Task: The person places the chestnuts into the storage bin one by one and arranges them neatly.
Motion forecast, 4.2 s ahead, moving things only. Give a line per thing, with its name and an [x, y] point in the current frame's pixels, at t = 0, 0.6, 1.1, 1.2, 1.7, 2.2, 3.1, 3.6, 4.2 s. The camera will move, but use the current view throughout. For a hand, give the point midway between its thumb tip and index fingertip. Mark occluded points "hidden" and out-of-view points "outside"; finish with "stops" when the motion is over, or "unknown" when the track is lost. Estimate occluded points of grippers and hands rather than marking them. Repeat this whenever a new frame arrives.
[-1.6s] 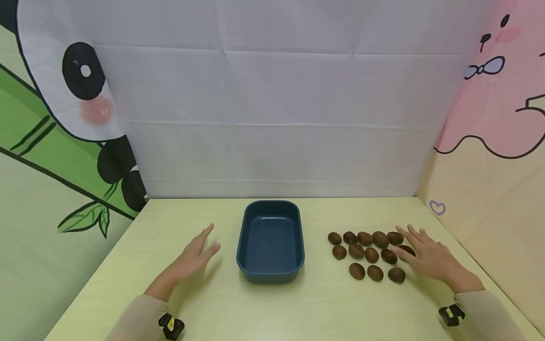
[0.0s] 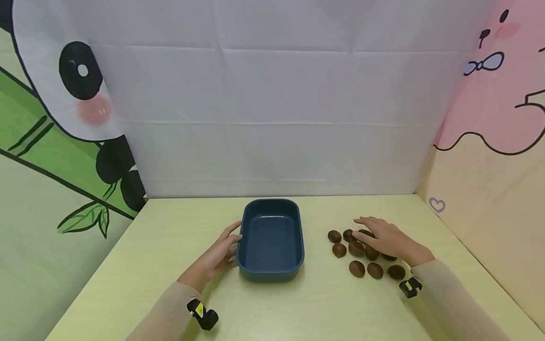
brown chestnut: [335, 236] [335, 236] [333, 234] [333, 234] [326, 224] [303, 211] [261, 208] [260, 215] [259, 218]
right hand: [346, 227] [327, 230] [322, 234] [322, 234] [316, 226] [292, 214] [252, 208] [250, 216] [251, 213]

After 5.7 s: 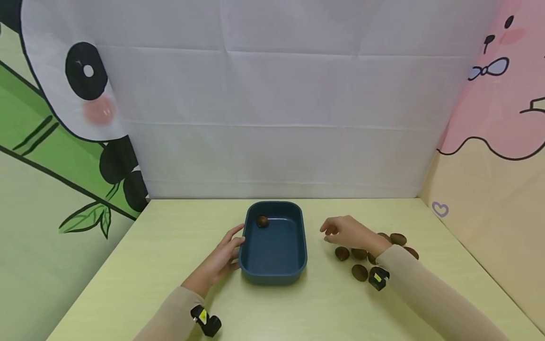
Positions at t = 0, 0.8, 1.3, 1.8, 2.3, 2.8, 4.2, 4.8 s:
brown chestnut: [342, 254] [342, 253] [340, 253] [331, 235] [303, 215] [269, 211] [261, 231] [260, 232]
right hand: [315, 234] [332, 253] [330, 253] [320, 236] [292, 218] [260, 213] [251, 230] [253, 227]

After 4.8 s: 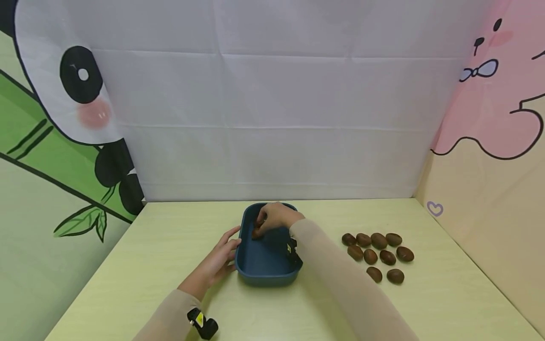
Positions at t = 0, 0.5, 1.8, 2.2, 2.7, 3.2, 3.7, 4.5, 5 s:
dark brown chestnut: [348, 240] hidden [347, 238] [346, 238] [332, 227] [300, 220] [265, 228] [256, 241] [256, 241]
right hand: [249, 228] [271, 223] [337, 238] [337, 237] [324, 227] [290, 223] [258, 229] [247, 241] [250, 239]

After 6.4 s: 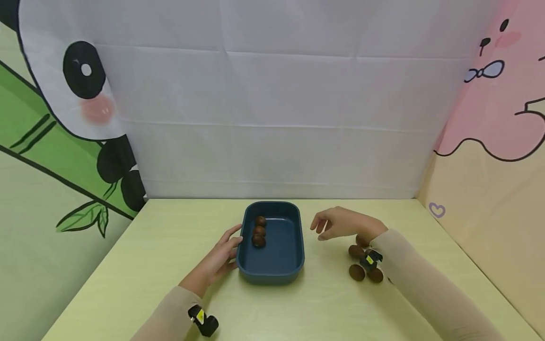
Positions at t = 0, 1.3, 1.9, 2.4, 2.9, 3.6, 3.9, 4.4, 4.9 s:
brown chestnut: [356, 252] [355, 250] [338, 238] [301, 239] [269, 253] [259, 255] stops
right hand: [309, 235] [342, 251] [325, 240] [288, 242] [256, 253] [249, 255] [250, 253] [248, 251] [261, 245]

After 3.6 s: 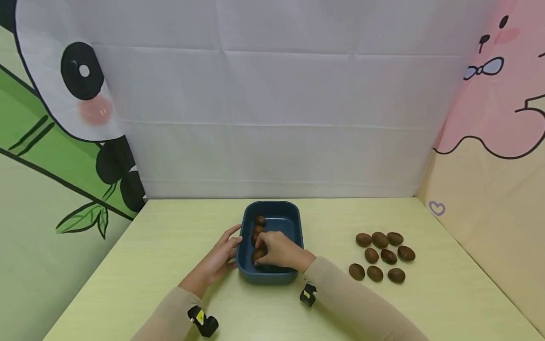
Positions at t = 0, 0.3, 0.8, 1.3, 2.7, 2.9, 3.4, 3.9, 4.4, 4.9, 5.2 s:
brown chestnut: [357, 272] [357, 272] [357, 272] hidden [355, 271] [355, 269] [338, 253] [298, 247] [266, 259] [256, 265] [256, 267]
right hand: [249, 255] [249, 253] [248, 251] [261, 245] [343, 271] [343, 269] [325, 254] [287, 248] [257, 260] [248, 266] [248, 267]

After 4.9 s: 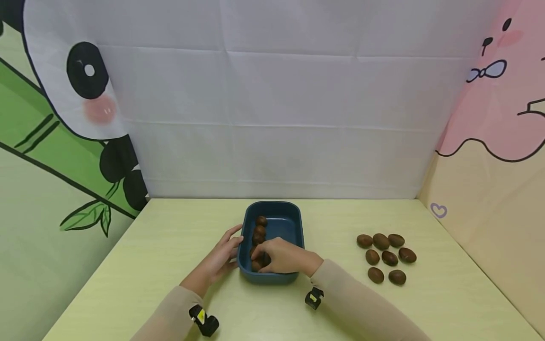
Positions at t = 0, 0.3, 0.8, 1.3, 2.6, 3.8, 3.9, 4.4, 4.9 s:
brown chestnut: [364, 241] [364, 241] [364, 241] [364, 241] [364, 240] [354, 231] [351, 226] [313, 203] [276, 201]
right hand: [248, 266] [249, 266] [249, 265] [266, 251] [350, 238] [342, 231] [338, 227] [301, 206] [265, 201]

